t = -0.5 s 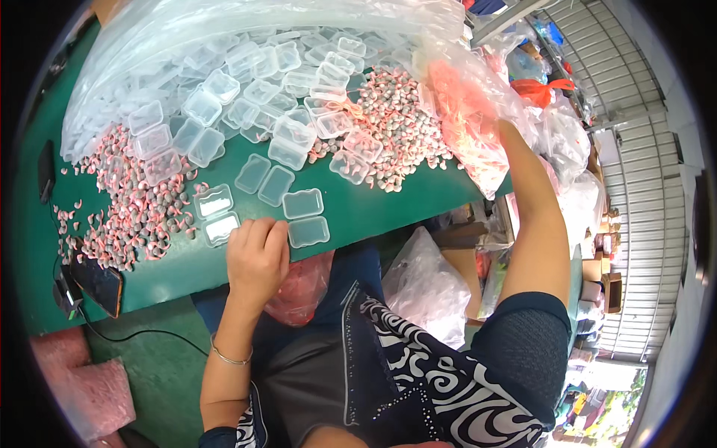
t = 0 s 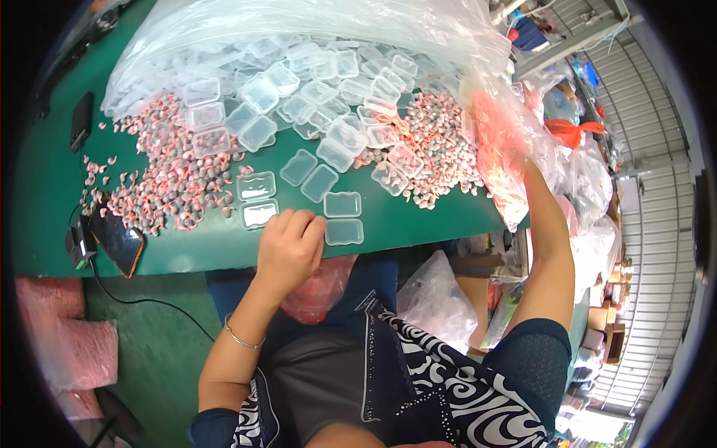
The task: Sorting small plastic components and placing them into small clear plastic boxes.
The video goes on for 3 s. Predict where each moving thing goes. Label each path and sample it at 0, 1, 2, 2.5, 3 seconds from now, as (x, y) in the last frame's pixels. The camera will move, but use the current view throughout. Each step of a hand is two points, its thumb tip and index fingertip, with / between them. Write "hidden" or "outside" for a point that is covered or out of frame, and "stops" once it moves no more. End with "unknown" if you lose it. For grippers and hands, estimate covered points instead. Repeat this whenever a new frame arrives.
large bunch of orange plastic strips: hidden (427, 86) (406, 112) stops
small bunch of orange plastic strips: hidden hidden (480, 106) (489, 65) (419, 95)
right hand: (481, 135)/(473, 122) (423, 98)/(419, 66) (473, 120)/(472, 112) (477, 73)/(475, 63) (428, 69)/(441, 65)

